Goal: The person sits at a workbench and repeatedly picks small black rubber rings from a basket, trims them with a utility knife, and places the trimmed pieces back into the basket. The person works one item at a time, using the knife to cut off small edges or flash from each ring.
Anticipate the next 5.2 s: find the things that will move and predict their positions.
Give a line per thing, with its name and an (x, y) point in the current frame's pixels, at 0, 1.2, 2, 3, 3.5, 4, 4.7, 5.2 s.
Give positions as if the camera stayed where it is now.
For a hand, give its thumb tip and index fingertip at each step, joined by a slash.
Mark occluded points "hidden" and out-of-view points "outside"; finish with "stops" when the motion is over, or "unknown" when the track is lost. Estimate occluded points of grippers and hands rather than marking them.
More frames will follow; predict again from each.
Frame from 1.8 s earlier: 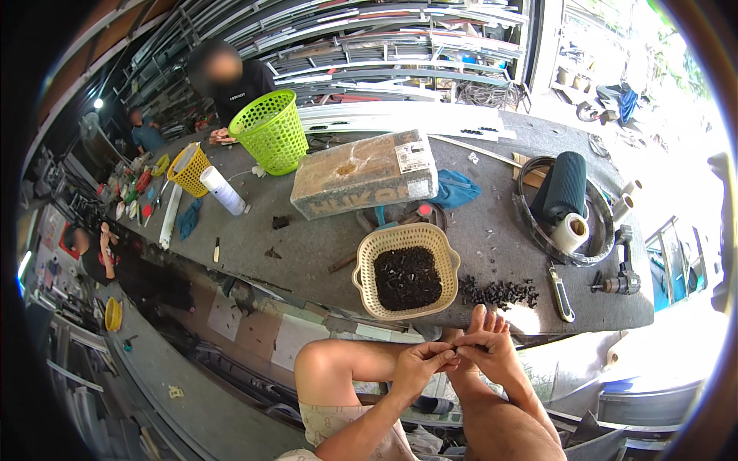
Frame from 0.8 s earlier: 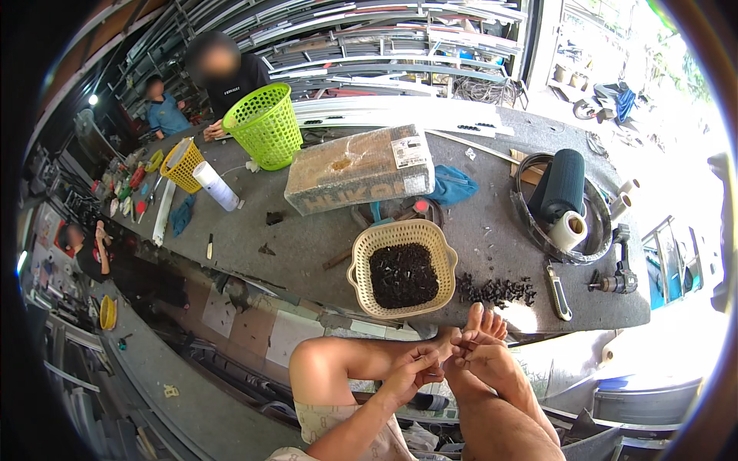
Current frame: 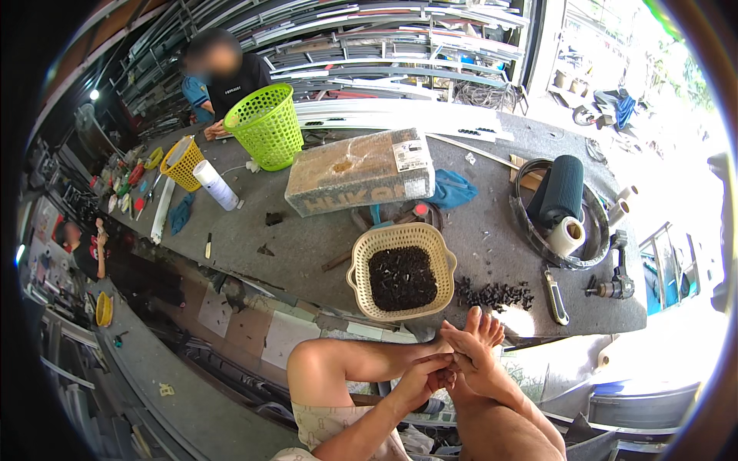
small black rubber piece: (454, 358) (448, 355) (440, 368) (485, 323) hidden hidden hidden hidden
left hand: (443, 357)/(456, 356) (443, 364)/(445, 354) (440, 373)/(438, 369) (395, 279)/(390, 270) (452, 349)/(454, 343) (446, 340)/(452, 338) (444, 333)/(449, 331) (439, 341)/(444, 338)
right hand: (457, 354)/(450, 331) (454, 351)/(453, 345) (449, 367)/(445, 360) (478, 327)/(480, 320) (471, 300)/(474, 286) (473, 304)/(472, 287) (460, 303)/(468, 278) (459, 295)/(458, 277)

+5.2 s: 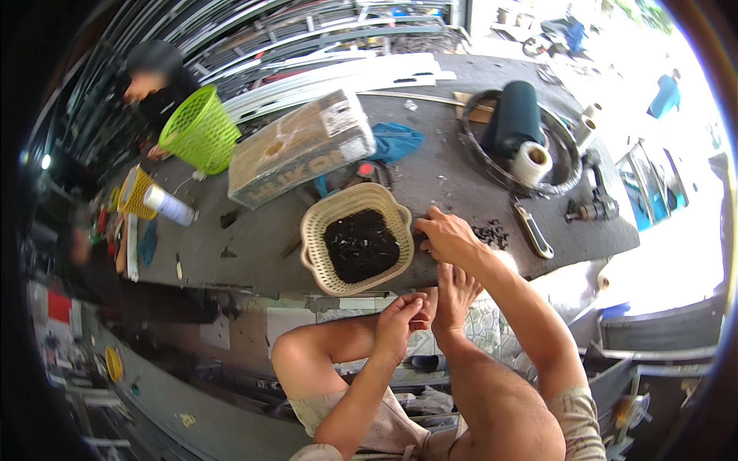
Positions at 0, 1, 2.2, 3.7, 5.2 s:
small black rubber piece: hidden hidden hidden (398, 330) (403, 311)
left hand: (417, 301)/(423, 297) (406, 298)/(422, 304) (388, 343)/(400, 342) (395, 334)/(393, 335) (399, 319)/(402, 309)
right hand: (428, 249)/(422, 230) (408, 282)/(407, 272) (395, 307)/(397, 298) (401, 326)/(395, 321) (402, 315)/(401, 301)

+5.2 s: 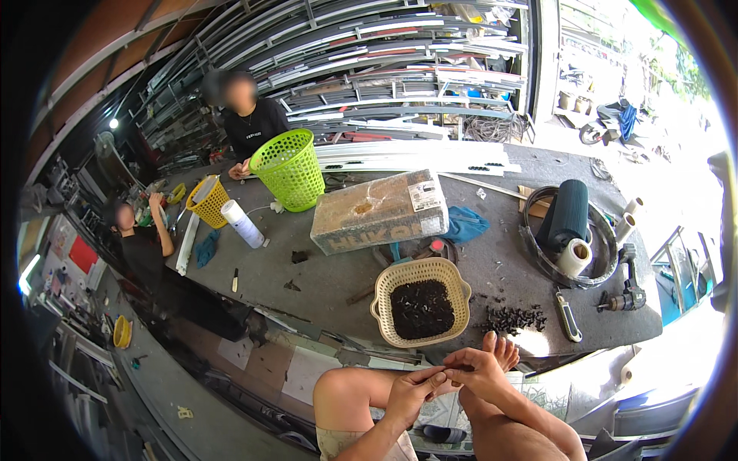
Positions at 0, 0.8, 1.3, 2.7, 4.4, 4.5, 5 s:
small black rubber piece: (446, 370) (447, 377) (443, 369) (429, 410) (427, 341) (428, 341) (435, 340)
left hand: (441, 376)/(445, 369) (447, 380)/(444, 378) (437, 371)/(436, 371) (431, 399)/(441, 396) (417, 343)/(422, 340) (418, 344)/(422, 340) (430, 346)/(432, 341)
right hand: (446, 372)/(447, 361) (450, 380)/(447, 374) (451, 369)/(450, 364) (438, 310)/(440, 308) (433, 334)/(430, 333) (433, 335)/(430, 334) (441, 340)/(437, 340)

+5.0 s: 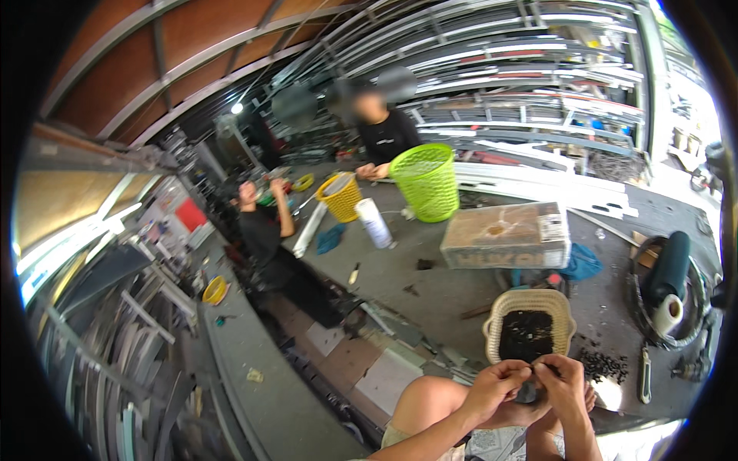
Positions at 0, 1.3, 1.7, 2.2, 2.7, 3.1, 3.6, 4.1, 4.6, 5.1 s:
small black rubber piece: (532, 368) (591, 353) (597, 332) hidden hidden hidden hidden hidden hidden hidden
left hand: (525, 372)/(528, 368) (505, 334)/(504, 335) (503, 407)/(512, 405) (499, 451)/(502, 454) (503, 414)/(512, 411) (522, 400)/(527, 399) (521, 404)/(525, 402) (525, 407)/(528, 403) (532, 405)/(537, 399) (520, 409)/(520, 410)
right hand: (537, 368)/(533, 368) (595, 354)/(597, 349) (596, 332)/(598, 328) (541, 344)/(541, 345) (547, 358)/(550, 351) (533, 396)/(532, 391) (534, 399)/(531, 396) (534, 404)/(532, 399) (537, 403)/(535, 391) (515, 415)/(516, 407)

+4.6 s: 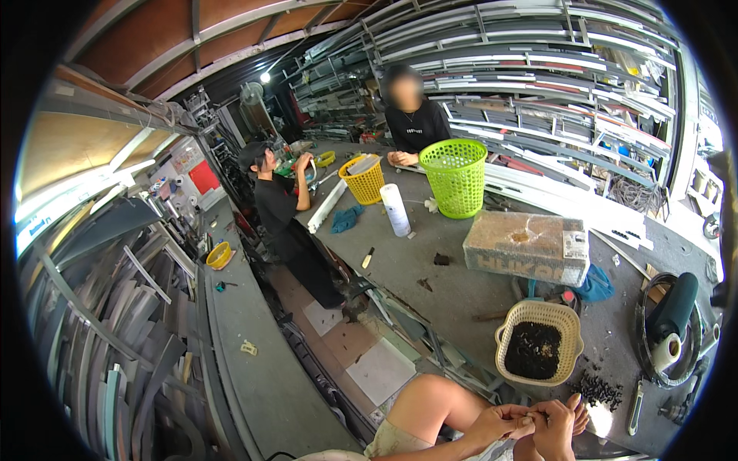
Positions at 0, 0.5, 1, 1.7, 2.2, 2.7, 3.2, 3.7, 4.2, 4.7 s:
small black rubber piece: (533, 416) (528, 422) (524, 427) (604, 357) hidden hidden hidden hidden hidden hidden
left hand: (529, 419)/(533, 413) (515, 421)/(514, 422) (501, 447)/(499, 450) (491, 444)/(497, 444) (501, 427)/(507, 422) (530, 404)/(533, 396) (529, 408)/(530, 401) (535, 406)/(534, 404) (534, 397)/(531, 400) (535, 411)/(520, 424)
right hand: (535, 417)/(535, 405) (512, 426)/(514, 419) (519, 429)/(523, 425) (604, 359)/(605, 352) (603, 369)/(604, 366) (545, 400)/(547, 392) (547, 404)/(549, 396) (551, 408)/(551, 403) stops

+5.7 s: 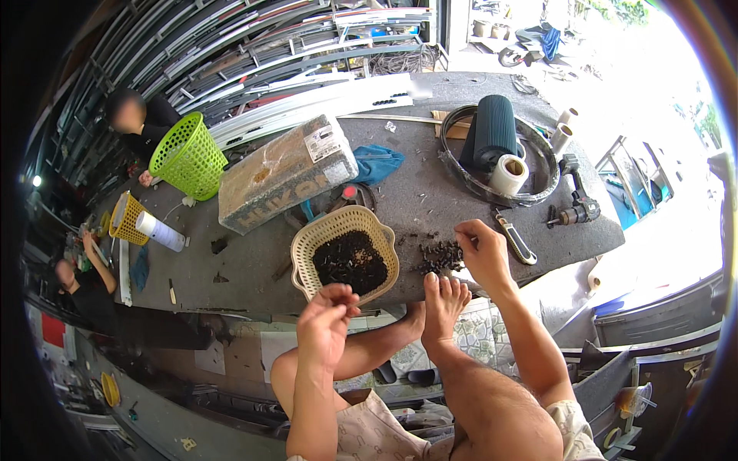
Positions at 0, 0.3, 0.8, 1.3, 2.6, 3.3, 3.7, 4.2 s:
left hand: (341, 304)/(340, 286) (380, 358)/(390, 358) (405, 370)/(410, 365) (389, 364)/(403, 365) (385, 343)/(393, 337) (365, 345)/(369, 332) (369, 340)/(374, 329) (382, 344)/(379, 331)
right hand: (459, 235)/(459, 228) (447, 236)/(443, 232) (451, 234)/(453, 228) (453, 223)/(458, 217) (428, 262)/(426, 258) (390, 317)/(382, 305) (397, 326)/(392, 317) (395, 326)/(389, 320)

